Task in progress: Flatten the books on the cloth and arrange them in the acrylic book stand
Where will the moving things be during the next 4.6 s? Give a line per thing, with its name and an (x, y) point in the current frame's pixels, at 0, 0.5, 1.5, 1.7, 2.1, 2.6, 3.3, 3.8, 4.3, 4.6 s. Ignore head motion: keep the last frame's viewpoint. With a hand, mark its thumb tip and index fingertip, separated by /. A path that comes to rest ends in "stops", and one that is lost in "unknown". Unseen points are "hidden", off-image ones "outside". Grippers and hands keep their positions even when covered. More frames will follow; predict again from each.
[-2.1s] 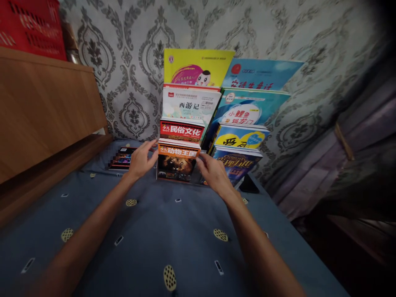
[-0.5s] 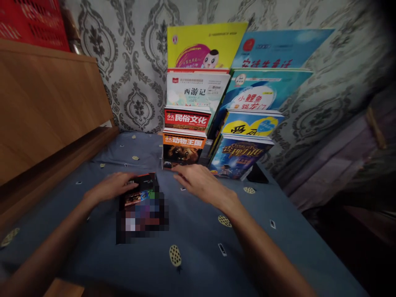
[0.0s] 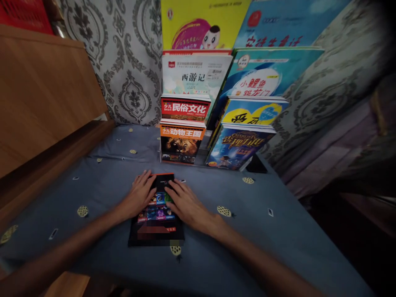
red and black book with Great Wall cover (名胜典故): (157, 208) (174, 207) (173, 207) (173, 207) (168, 204) (166, 202) (157, 200) (156, 200) (156, 197) (165, 192)
left hand: (154, 188)/(157, 177) (166, 186)/(170, 175) (181, 183)/(188, 178) (184, 183)/(190, 177) (183, 183)/(191, 179) (193, 200)/(186, 186) (183, 192)/(179, 194) (184, 194)/(180, 194) (162, 190)/(167, 179) (168, 183)/(168, 176)
right hand: (167, 203)/(162, 189) (181, 191)/(181, 178) (198, 182)/(190, 172) (197, 182)/(190, 172) (199, 181)/(191, 174) (201, 179)/(193, 174) (201, 179)/(194, 173) (198, 182)/(189, 177) (190, 188)/(181, 181) (185, 180)/(179, 172)

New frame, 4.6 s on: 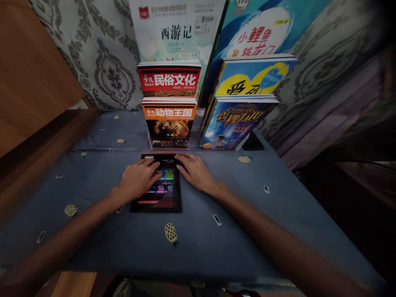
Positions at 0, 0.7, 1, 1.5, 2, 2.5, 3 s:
left hand: (160, 172)/(159, 164) (173, 210)/(176, 195) (173, 209)/(176, 199) (172, 205)/(175, 201) (171, 210)/(175, 201) (148, 225)/(152, 191) (145, 219)/(148, 197)
right hand: (178, 166)/(171, 159) (182, 179)/(173, 173) (187, 188)/(176, 183) (186, 190)/(175, 187) (185, 196)/(174, 194) (179, 201)/(170, 198) (173, 221)/(169, 203)

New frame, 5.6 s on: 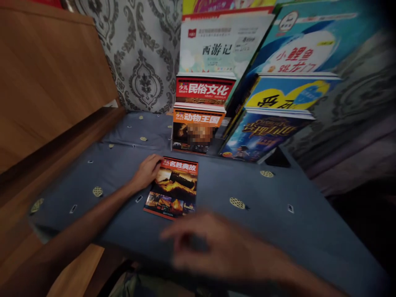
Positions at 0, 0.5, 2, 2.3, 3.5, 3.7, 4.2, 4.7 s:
red and black book with Great Wall cover (名胜典故): (173, 186) (174, 188) (174, 189) (170, 189) (164, 185) (164, 186) (164, 186) (163, 176)
left hand: (160, 164)/(166, 162) (161, 165)/(168, 164) (189, 173)/(194, 175) (198, 181)/(194, 177) (193, 179)/(190, 180) (193, 179)/(190, 180) (194, 182)/(190, 180) (181, 168)/(186, 164)
right hand: (182, 239)/(169, 226) (206, 170)/(199, 162) (207, 172)/(198, 163) (207, 172)/(199, 163) (210, 173)/(202, 164) (211, 172)/(203, 162) (201, 178)/(195, 175) (193, 168)/(189, 167)

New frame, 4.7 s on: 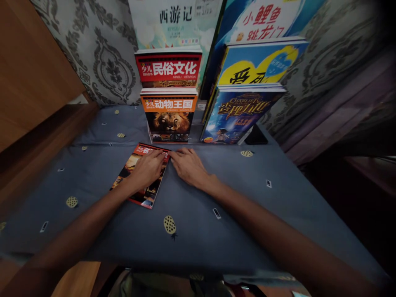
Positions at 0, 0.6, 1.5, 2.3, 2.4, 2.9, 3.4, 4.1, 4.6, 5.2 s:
red and black book with Great Wall cover (名胜典故): (142, 173) (145, 172) (141, 172) (140, 173) (140, 173) (139, 175) (141, 174) (143, 174) (142, 172) (149, 156)
left hand: (161, 161)/(166, 156) (158, 179)/(165, 172) (146, 201)/(155, 196) (147, 204)/(155, 194) (139, 206)/(149, 195) (114, 209)/(121, 199) (134, 167)/(134, 164) (139, 156)/(133, 147) (131, 159)/(127, 158) (130, 146)/(128, 143)
right hand: (172, 160)/(170, 158) (166, 161)/(163, 153) (165, 180)/(156, 176) (158, 207)/(147, 204) (157, 207)/(149, 204) (157, 208)/(150, 207) (150, 206)/(147, 205) (149, 176)/(154, 156) (150, 177)/(158, 153) (164, 152)/(166, 144)

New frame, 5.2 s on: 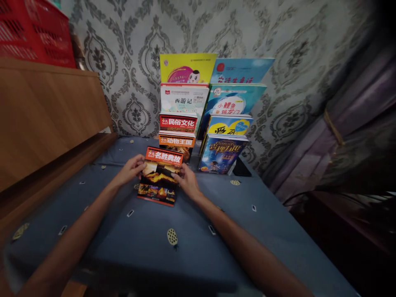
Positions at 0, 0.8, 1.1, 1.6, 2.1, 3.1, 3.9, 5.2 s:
red and black book with Great Wall cover (名胜典故): (160, 175) (179, 146) (179, 149) (177, 150) stops
left hand: (150, 165)/(146, 164) (166, 138)/(166, 136) (166, 144)/(169, 134) (167, 147)/(171, 136) (163, 146)/(168, 134) (161, 146)/(162, 136) (161, 141)/(165, 131) (162, 141)/(164, 133)
right hand: (171, 174)/(173, 168) (192, 144)/(194, 139) (192, 147)/(192, 143) (191, 149)/(190, 143) (190, 148)/(191, 147) (187, 151)/(188, 154) (190, 149)/(191, 142) unknown

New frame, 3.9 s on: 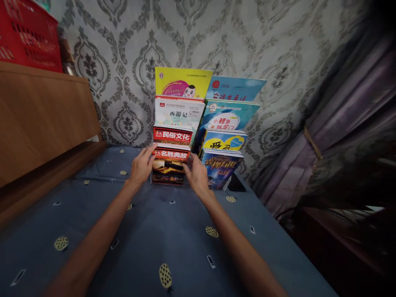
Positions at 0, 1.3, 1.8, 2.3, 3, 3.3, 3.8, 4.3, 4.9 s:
left hand: (154, 155)/(158, 144) (154, 155)/(157, 145) (154, 152)/(156, 146) (155, 150)/(157, 144) (156, 133)/(157, 124) (155, 128)/(158, 125) (156, 147)/(158, 136) (160, 153)/(164, 143) (159, 153)/(164, 145)

